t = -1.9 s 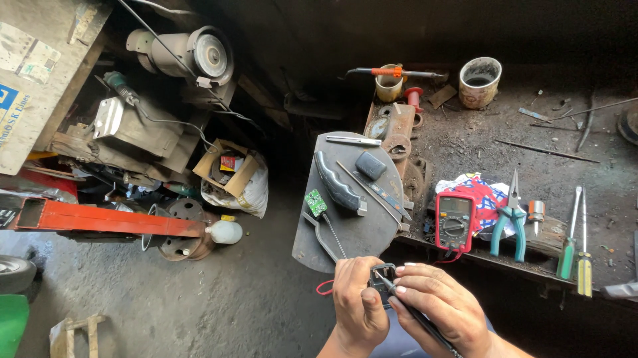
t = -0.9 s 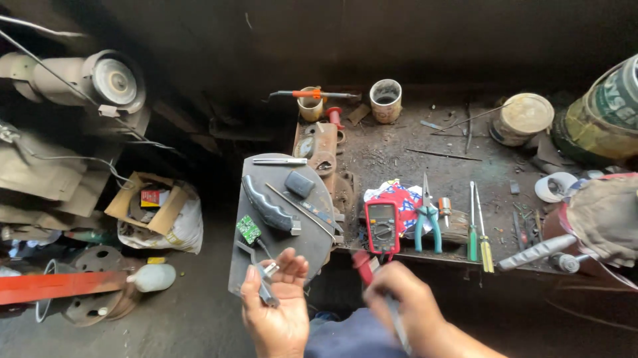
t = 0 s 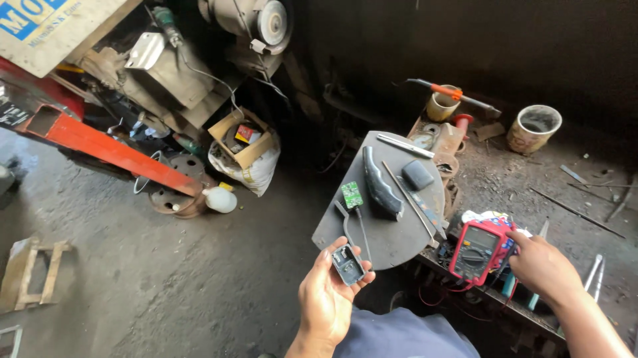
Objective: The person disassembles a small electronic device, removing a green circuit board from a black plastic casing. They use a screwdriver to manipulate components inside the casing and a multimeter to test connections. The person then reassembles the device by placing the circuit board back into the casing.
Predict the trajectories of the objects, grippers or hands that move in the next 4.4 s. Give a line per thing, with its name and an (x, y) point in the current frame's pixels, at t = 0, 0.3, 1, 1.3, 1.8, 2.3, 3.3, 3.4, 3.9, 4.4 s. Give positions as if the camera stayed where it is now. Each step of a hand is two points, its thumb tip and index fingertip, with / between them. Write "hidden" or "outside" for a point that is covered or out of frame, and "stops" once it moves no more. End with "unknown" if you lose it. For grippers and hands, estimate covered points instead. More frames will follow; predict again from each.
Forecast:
black plastic casing: (347, 265) (336, 261) (317, 239) (313, 226) (329, 233) (327, 225) (366, 218) stops
green circuit board: (351, 195) (351, 195) (351, 195) (347, 194) (351, 195) (403, 227) (410, 267) (411, 266) (399, 274) (388, 295)
left hand: (327, 254)/(346, 242) (321, 246)/(339, 244) (309, 223)/(317, 220) (315, 222)/(319, 212) (332, 250)/(332, 214) (336, 239)/(323, 205) (385, 233)/(357, 195) (384, 238)/(355, 191) (382, 262)/(410, 254) (377, 269)/(400, 291)
right hand: (520, 258)/(509, 231) (519, 254)/(525, 229) (367, 241)/(372, 220) (344, 213)/(359, 191) (351, 210)/(366, 190) (397, 246)/(421, 225) (403, 279)/(426, 263) (403, 280)/(425, 262) (391, 294)/(414, 266) (400, 283)/(399, 281)

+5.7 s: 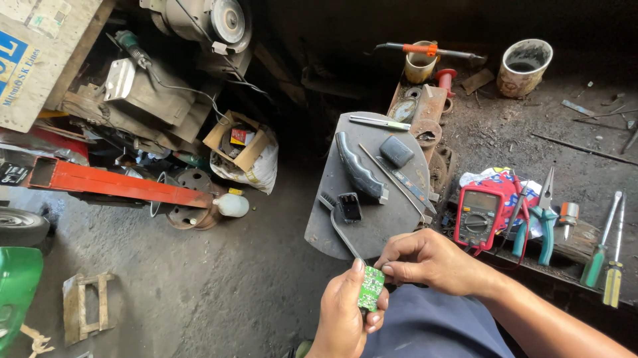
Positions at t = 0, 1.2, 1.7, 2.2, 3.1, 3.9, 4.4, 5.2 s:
green circuit board: (371, 288) (373, 286) (372, 287) (371, 287) (371, 286) (360, 281) (357, 280) (352, 283)
flat metal blade: (413, 190) (413, 190) (413, 190) (413, 190) (413, 190) (413, 190) (420, 194) (442, 246)
left hand: (359, 258)/(379, 287) (363, 256)/(381, 286) (363, 258)/(380, 286) (364, 257)/(376, 285) (362, 257)/(380, 285) (347, 254)/(381, 270) (342, 254)/(377, 268) (331, 258)/(371, 271)
right hand: (383, 272)/(387, 281) (389, 269)/(384, 276) (384, 274)/(383, 278) (386, 274)/(388, 279) (385, 264)/(380, 275) (424, 206)/(438, 186) (441, 218)/(433, 193) (440, 259)/(430, 245)

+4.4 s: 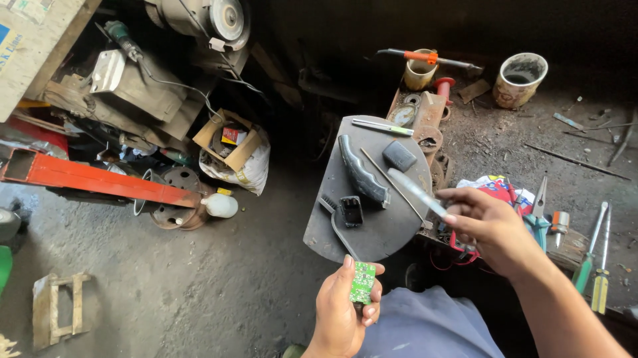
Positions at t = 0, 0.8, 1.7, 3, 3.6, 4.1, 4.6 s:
green circuit board: (362, 282) (357, 285) (362, 291) (379, 294) (381, 292) (379, 289) (378, 286)
flat metal blade: (424, 197) (447, 250) (440, 239) (453, 264) (454, 260) (451, 260) (450, 257)
left hand: (348, 256)/(381, 270) (337, 259)/(376, 273) (342, 262)/(381, 279) (362, 262)/(388, 274) (364, 262)/(388, 272) (365, 260)/(387, 271) (364, 256)/(386, 268)
right hand: (445, 221)/(437, 196) (445, 262)/(435, 248) (414, 240)/(404, 231) (410, 279)/(417, 270) (408, 277)/(413, 268) (407, 273)/(410, 267) (406, 270)/(410, 263)

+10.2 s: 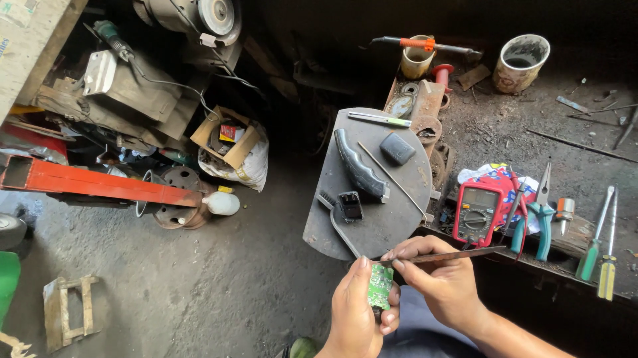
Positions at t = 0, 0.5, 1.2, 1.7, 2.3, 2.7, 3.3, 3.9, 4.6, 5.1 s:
green circuit board: (380, 285) (380, 290) (382, 293) (328, 212) (324, 168) (332, 171) (343, 191) stops
flat metal blade: (444, 256) (439, 254) (468, 265) (458, 286) (399, 241) (388, 240) (394, 242) (393, 244) (389, 251) (387, 250)
left hand: (364, 257)/(391, 266) (368, 258)/(389, 274) (366, 262)/(393, 274) (307, 211)/(326, 189) (315, 157)/(323, 156) (325, 162)/(329, 157) (342, 208)/(333, 179) (344, 203)/(344, 197) (342, 205)/(342, 205) (342, 207)/(341, 206)
right hand: (396, 265)/(402, 260) (394, 268)/(399, 264) (414, 259)/(416, 257) (399, 273)/(408, 256) (393, 215)/(395, 209) (381, 214)/(385, 218) (381, 220)/(388, 221) (381, 228)/(387, 219) (380, 232)/(381, 226) (377, 232)/(379, 226)

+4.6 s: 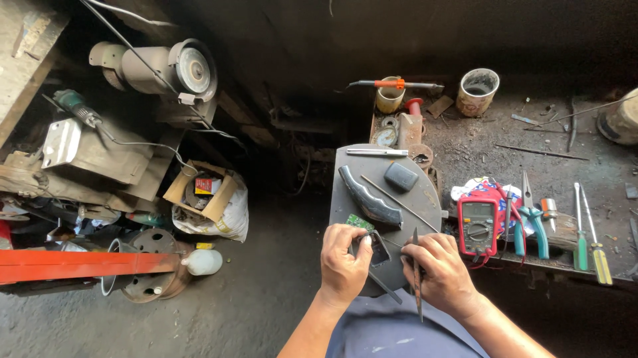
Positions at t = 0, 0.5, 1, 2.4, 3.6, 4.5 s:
black plastic casing: (373, 248) (374, 249) (339, 264) (392, 305) (398, 312) (393, 306)
flat metal blade: (417, 274) (415, 275) (434, 281) (455, 337) (464, 325) (456, 338)
left hand: (365, 237)/(365, 237) (365, 238)/(363, 238) (332, 251)/(327, 247) (365, 280)/(390, 277) (379, 282)/(403, 285) (367, 276)/(399, 279)
right hand: (403, 257)/(404, 251) (400, 258)/(402, 252) (413, 263)/(414, 250) (414, 314)/(410, 305) (418, 305)/(418, 295) (415, 318)/(409, 305)

